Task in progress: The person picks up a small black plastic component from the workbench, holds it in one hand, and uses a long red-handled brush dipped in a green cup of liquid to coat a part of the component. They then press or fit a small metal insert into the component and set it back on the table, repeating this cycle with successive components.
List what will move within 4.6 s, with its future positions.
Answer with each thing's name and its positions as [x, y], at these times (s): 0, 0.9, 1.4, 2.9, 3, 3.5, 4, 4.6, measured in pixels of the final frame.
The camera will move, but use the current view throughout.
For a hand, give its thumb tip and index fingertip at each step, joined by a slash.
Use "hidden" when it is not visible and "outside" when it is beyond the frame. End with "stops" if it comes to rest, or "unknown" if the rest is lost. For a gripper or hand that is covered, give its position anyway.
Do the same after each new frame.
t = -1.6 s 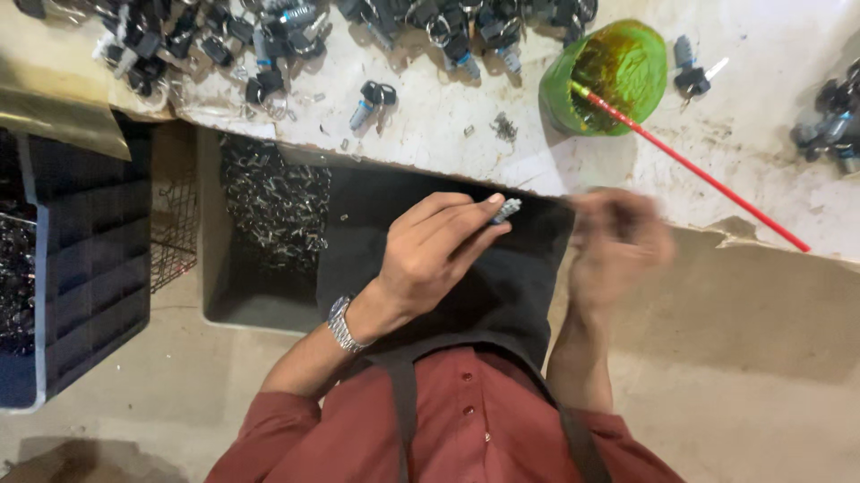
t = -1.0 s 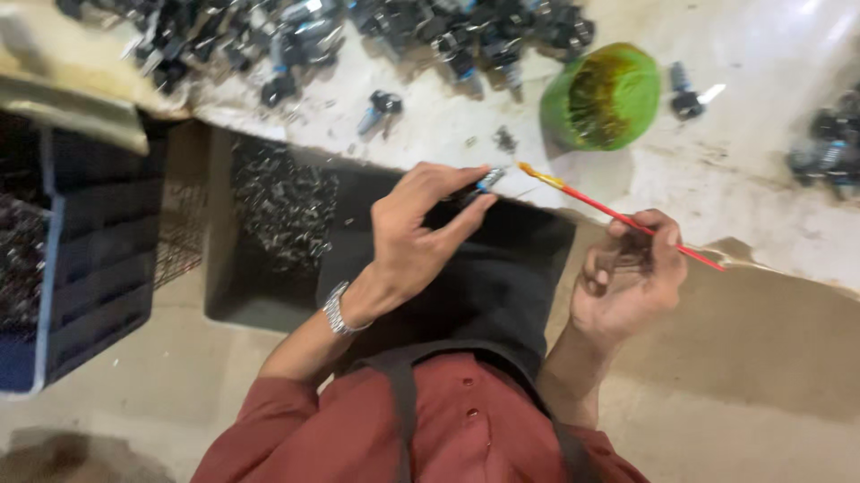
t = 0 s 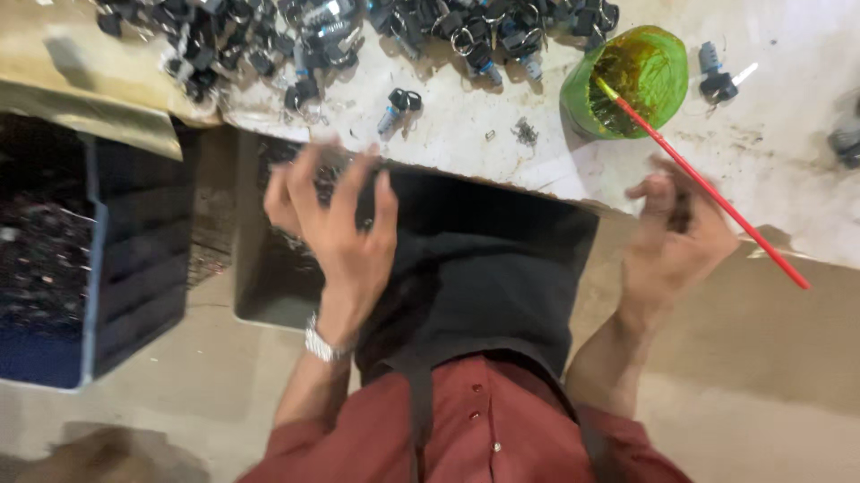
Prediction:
red-handled brush: [701, 182] [701, 182] [701, 182] [701, 182] [701, 182] [683, 201] [685, 201] [664, 114]
lock cylinder with black key: [398, 109] [428, 171] [480, 176] [536, 215] [526, 212] [501, 183] [507, 186] hidden
left hand: [381, 180]/[371, 155] [419, 159]/[432, 149] [482, 191]/[486, 149] [531, 233]/[524, 207] [526, 229]/[516, 199] [504, 195]/[495, 163] [515, 196]/[507, 164] [326, 205]/[297, 177]
right hand: [652, 172]/[655, 167] [538, 168]/[552, 137] [558, 173]/[567, 165] [557, 207]/[578, 198] [646, 190]/[673, 174] [757, 226]/[715, 213] [753, 229]/[721, 215] [701, 144]/[687, 136]

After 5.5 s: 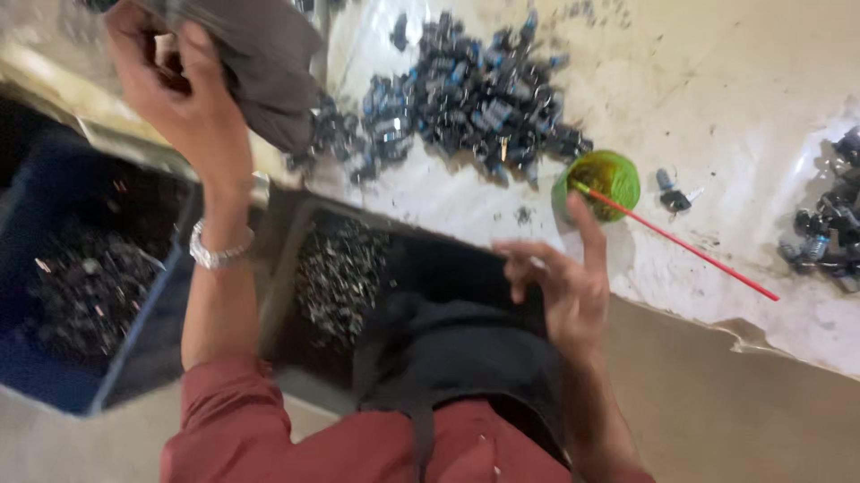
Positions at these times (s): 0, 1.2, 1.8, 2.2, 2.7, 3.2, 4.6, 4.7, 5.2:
lock cylinder with black key: hidden hidden hidden hidden hidden [404, 156] hidden hidden [523, 267]
grey cloth: [258, 60] hidden [195, 33] stops
left hand: [183, 23]/outside [296, 55]/[303, 44] [421, 178]/[430, 156] [430, 161]/[420, 140] [401, 171]/[418, 138] [418, 161]/[403, 145] [509, 277]/[508, 258] [514, 278]/[510, 259] [517, 280]/[518, 260]
right hand: [602, 284]/[578, 200] [542, 282]/[549, 261] [556, 275]/[556, 265] [534, 245]/[532, 234] [533, 236]/[533, 236] [541, 242]/[547, 235] [533, 265]/[538, 253] [535, 265]/[539, 255] [546, 264]/[549, 260]

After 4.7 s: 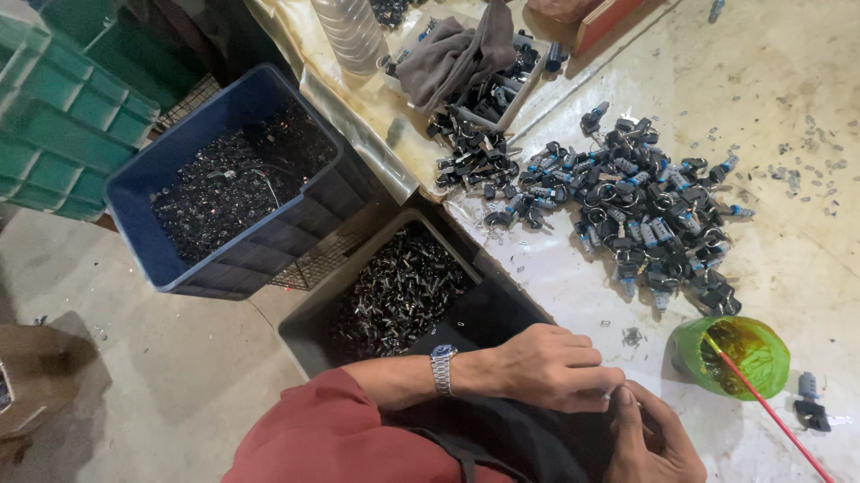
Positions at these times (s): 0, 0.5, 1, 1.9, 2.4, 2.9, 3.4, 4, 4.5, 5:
red-handled brush: [770, 412] [770, 412] [770, 412] [770, 412] [770, 412] [770, 412] [770, 412] [720, 477] outside [780, 443]
lock cylinder with black key: hidden [615, 392] [605, 409] [614, 348] [623, 400] [637, 395] [606, 341] [593, 351] [600, 361] hidden
left hand: [604, 399]/[613, 379] [607, 403]/[622, 385] [604, 406]/[621, 393] [622, 357]/[639, 323] [618, 419]/[630, 389] [608, 411]/[633, 390] [595, 357]/[614, 328] [591, 363]/[597, 335] [598, 372]/[606, 344] [504, 310]/[510, 284]
right hand: [623, 395]/[631, 388] [636, 402]/[640, 399] [628, 409]/[635, 400] [670, 432]/[668, 440] [643, 409]/[656, 411] [638, 409]/[658, 410] [754, 431]/[755, 429] outside outside outside/[793, 481]

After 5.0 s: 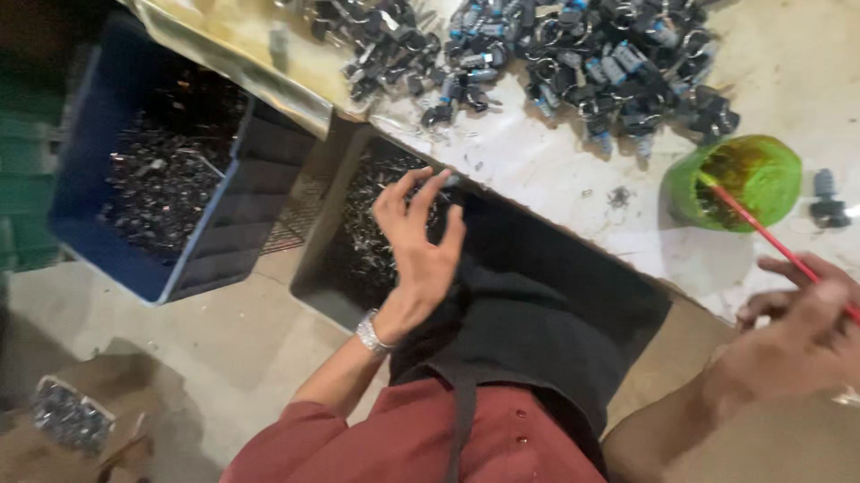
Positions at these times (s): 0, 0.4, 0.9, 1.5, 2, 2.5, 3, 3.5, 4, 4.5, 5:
red-handled brush: [790, 255] [821, 283] [821, 283] [821, 283] [821, 283] [821, 283] [821, 283] [821, 283] [821, 283] [821, 283] [796, 317]
lock cylinder with black key: hidden hidden hidden hidden hidden hidden outside [629, 159] [615, 253] [601, 268] [586, 229]
pile of lock cylinders with keys: [605, 67] [605, 67] [621, 31] [672, 43] [686, 59] [666, 79] [634, 76] stops
left hand: [465, 212]/[459, 184] [473, 101]/[459, 72] [552, 51]/outside [570, 36]/outside outside outside outside [618, 183]/[636, 143] [603, 270]/[617, 244] [595, 279]/[600, 258] [592, 243]/[596, 211]
right hand: [843, 303]/[808, 278] [642, 260]/[672, 241] [642, 241]/[652, 228] [654, 239]/[660, 231] [660, 238]/[670, 233] [662, 234]/[673, 229] [654, 232]/[661, 224] [649, 258]/[662, 246] [627, 261]/[640, 254] [688, 292]/[700, 292] outside/[838, 353]

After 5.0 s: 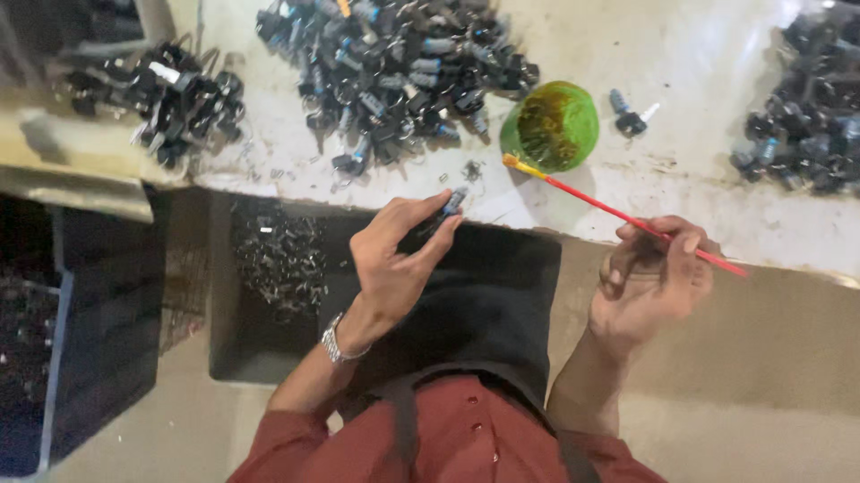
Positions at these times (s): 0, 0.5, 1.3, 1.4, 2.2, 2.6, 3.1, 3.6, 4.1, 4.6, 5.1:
red-handled brush: [625, 217] [586, 241] [617, 195] [615, 193] [615, 193] [615, 193] [615, 196] [600, 233] [586, 247] [614, 198] [615, 194]
lock cylinder with black key: [353, 160] [353, 160] [353, 160] [339, 171] [459, 231] [482, 249] [475, 245] [460, 214] [460, 219] hidden hidden
left hand: [456, 220]/[445, 192] [467, 218]/[454, 188] [357, 229]/[350, 203] [388, 175]/[361, 144] [454, 246]/[449, 218] [472, 256]/[487, 249] [466, 251]/[480, 244] [447, 214]/[469, 210] [448, 220]/[470, 218] [299, 243]/[300, 225] [358, 135]/[363, 111]
right hand: [703, 236]/[665, 230] [645, 262]/[621, 249] [608, 199]/[598, 195] [543, 210]/[546, 204] [496, 241]/[501, 234] [503, 249]/[513, 244] [629, 219]/[618, 205] [666, 249]/[637, 248] [658, 254]/[628, 250] [600, 199]/[593, 193] [464, 209]/[481, 163]

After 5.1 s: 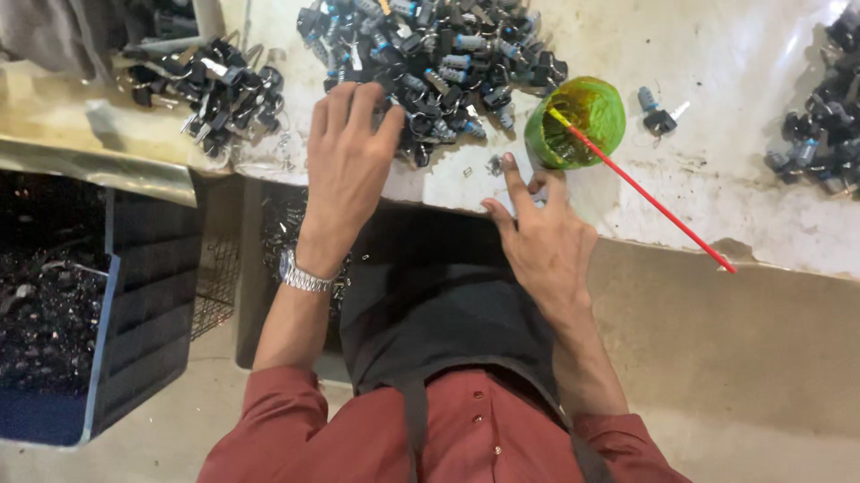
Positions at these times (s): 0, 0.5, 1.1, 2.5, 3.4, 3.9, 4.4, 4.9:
red-handled brush: [644, 192] [644, 192] [644, 192] [612, 233] [647, 187] [616, 186] stops
lock cylinder with black key: hidden hidden [448, 197] [488, 206] hidden hidden hidden hidden
lock cylinder with black key: hidden hidden hidden hidden hidden hidden [374, 72] [461, 180]
pile of lock cylinders with keys: [430, 64] [430, 64] [430, 64] [430, 64] [430, 64] [446, 75] [398, 42] [398, 42]
left hand: [389, 130]/[395, 107] [377, 124]/[366, 110] [453, 211]/[436, 185] [492, 215]/[483, 189] [390, 220]/[388, 191] [394, 109]/[398, 75] [394, 110]/[388, 85] [455, 196]/[459, 177]
right hand: [488, 205]/[507, 160] [510, 237]/[516, 231] [528, 241]/[529, 235] [674, 264]/[659, 249] [637, 201]/[631, 199] [499, 212]/[505, 177] [514, 189]/[510, 180] [528, 201]/[528, 201]

